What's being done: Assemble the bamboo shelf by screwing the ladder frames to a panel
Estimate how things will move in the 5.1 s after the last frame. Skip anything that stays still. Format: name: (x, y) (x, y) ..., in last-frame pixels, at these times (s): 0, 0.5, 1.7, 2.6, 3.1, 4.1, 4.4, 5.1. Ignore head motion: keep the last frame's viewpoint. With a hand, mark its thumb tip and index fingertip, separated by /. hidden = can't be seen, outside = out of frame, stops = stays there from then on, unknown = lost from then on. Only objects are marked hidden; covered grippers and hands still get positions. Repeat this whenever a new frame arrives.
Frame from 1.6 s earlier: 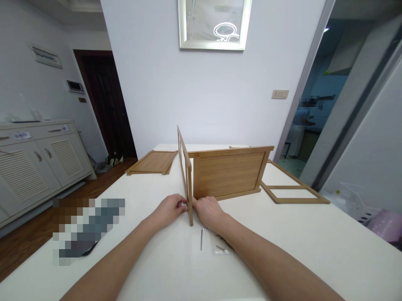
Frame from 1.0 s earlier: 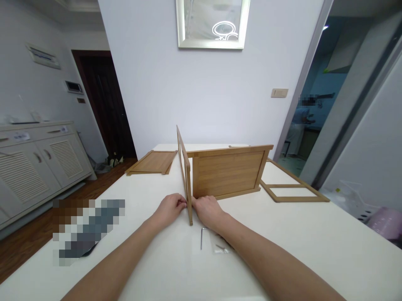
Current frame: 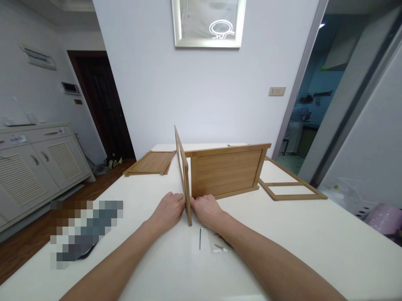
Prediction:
left hand: (182, 205)/(184, 209) (182, 202)/(184, 207) (182, 202)/(187, 204) (181, 203)/(183, 206) (181, 202)/(183, 206) (194, 210)/(184, 217) (190, 203)/(182, 208) (187, 214)/(187, 208)
right hand: (195, 203)/(193, 204) (194, 203)/(192, 202) (195, 201)/(192, 202) (193, 203)/(192, 204) (195, 203)/(190, 203) (202, 200)/(200, 200) (202, 197)/(199, 197) (205, 193)/(202, 194)

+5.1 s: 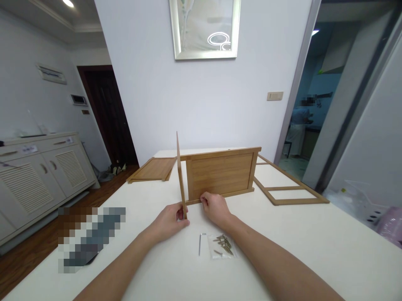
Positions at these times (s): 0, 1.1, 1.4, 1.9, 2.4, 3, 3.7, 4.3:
solid bamboo panel: (221, 175) (216, 172) stops
silver hex key: (200, 244) (196, 246) (186, 233) (172, 200) (175, 200) stops
left hand: (187, 220)/(187, 214) (201, 230)/(201, 233) (188, 215)/(188, 220) (168, 195)/(171, 196) (170, 199)/(171, 199) stops
right hand: (204, 198)/(201, 199) (202, 199)/(200, 201) (201, 200)/(200, 201) (201, 200)/(199, 202) (198, 201)/(195, 196) (195, 204)/(188, 196) (195, 205)/(182, 195) (194, 205)/(184, 198)

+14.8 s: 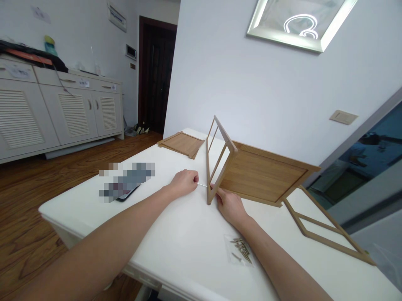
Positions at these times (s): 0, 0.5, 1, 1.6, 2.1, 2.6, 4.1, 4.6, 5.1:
silver hex key: (202, 185) (198, 186) (201, 184) (200, 186) (192, 174) (200, 187) (203, 179) stops
left hand: (194, 182)/(197, 183) (193, 179)/(195, 178) (196, 183)/(196, 180) (195, 184)/(195, 181) (195, 176)/(197, 175) (197, 184)/(202, 185) (204, 183)/(202, 183) (202, 183)/(201, 183) (201, 181)/(200, 181)

